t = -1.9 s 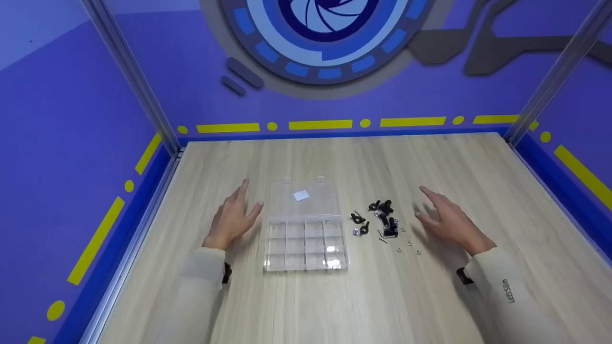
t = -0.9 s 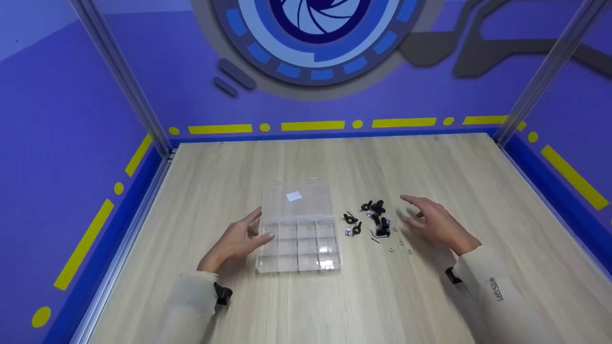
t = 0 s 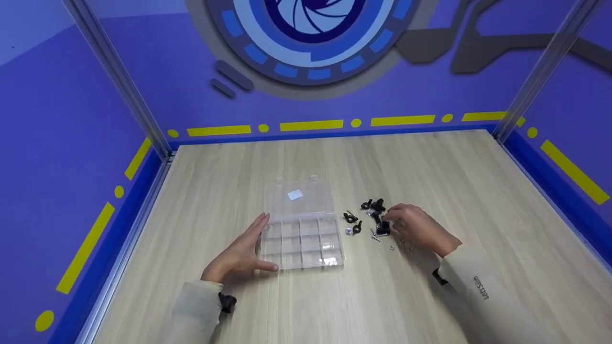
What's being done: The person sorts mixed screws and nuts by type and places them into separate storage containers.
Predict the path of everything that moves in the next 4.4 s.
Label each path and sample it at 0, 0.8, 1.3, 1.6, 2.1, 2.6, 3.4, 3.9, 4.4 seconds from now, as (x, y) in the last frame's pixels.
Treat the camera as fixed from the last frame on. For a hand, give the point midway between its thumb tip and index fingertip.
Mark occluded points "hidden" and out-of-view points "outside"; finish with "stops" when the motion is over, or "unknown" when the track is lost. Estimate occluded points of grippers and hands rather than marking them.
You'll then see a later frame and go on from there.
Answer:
black screw: (385, 223) (386, 221) (386, 220) (387, 219) (379, 205) (360, 189) (323, 196) (316, 206) (314, 218)
right hand: (390, 226) (388, 225) (388, 226) (388, 223) (380, 212) (359, 195) (323, 202) (316, 213) (315, 225)

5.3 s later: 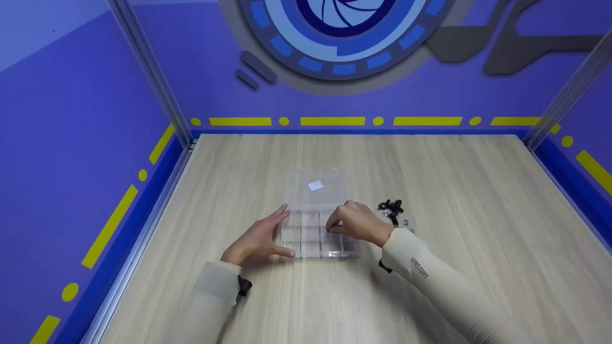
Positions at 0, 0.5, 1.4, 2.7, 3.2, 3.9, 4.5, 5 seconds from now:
silver nut: (405, 222) (405, 222) (405, 222) hidden hidden (407, 221) (406, 215) (397, 201)
right hand: (331, 235) (331, 234) (332, 230) (394, 216) (403, 224) (410, 226) (408, 221) (399, 207)

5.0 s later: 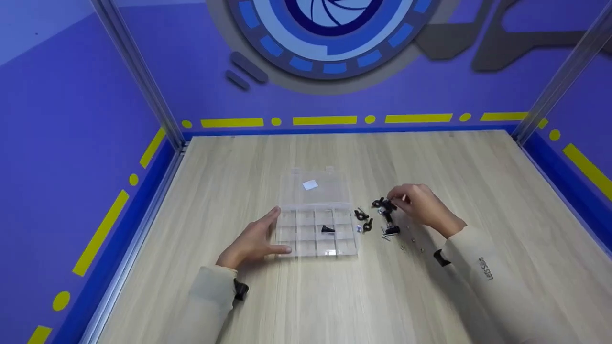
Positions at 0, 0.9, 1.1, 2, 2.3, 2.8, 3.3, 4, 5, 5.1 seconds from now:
silver nut: (390, 199) (353, 198) (346, 200) (323, 214) (321, 217) (314, 219) (306, 229) stops
right hand: (393, 204) (355, 201) (350, 205) (332, 220) (329, 222) (323, 224) (320, 232) (322, 242) (321, 237) (321, 237)

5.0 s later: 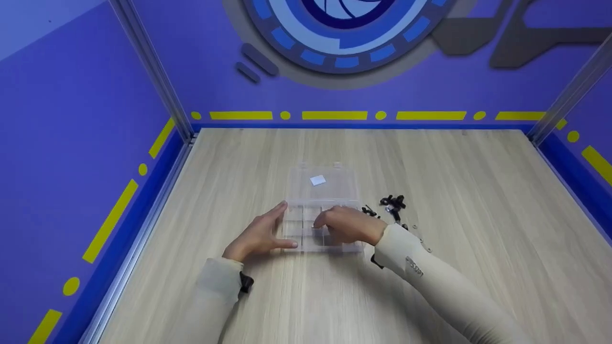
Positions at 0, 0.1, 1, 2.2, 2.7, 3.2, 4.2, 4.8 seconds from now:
silver nut: (368, 225) (368, 225) (368, 225) (368, 225) (367, 225) (368, 224) (367, 214) (361, 209)
right hand: (327, 233) (327, 233) (333, 217) (368, 225) (369, 230) (369, 229) (370, 220) (364, 213)

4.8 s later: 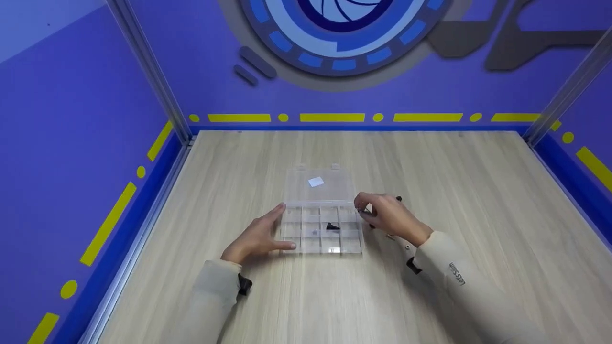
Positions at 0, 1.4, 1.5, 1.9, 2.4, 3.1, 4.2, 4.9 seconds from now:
silver nut: (359, 210) (318, 213) (317, 214) (311, 218) (309, 225) stops
right hand: (362, 214) (324, 217) (322, 218) (317, 222) (319, 227) (325, 238) (339, 217) (381, 213)

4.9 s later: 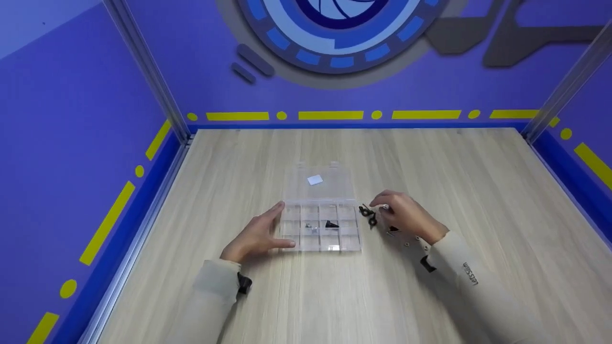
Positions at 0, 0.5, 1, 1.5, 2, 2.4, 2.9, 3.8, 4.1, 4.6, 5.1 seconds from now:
silver nut: (385, 207) (385, 207) (385, 207) (383, 208) (380, 209) (379, 209) (380, 204) (357, 202) (341, 206) (329, 211) (318, 211)
right hand: (379, 211) (384, 212) (385, 212) (384, 212) (383, 214) (384, 213) (385, 209) (365, 207) (350, 211) (338, 216) (322, 218)

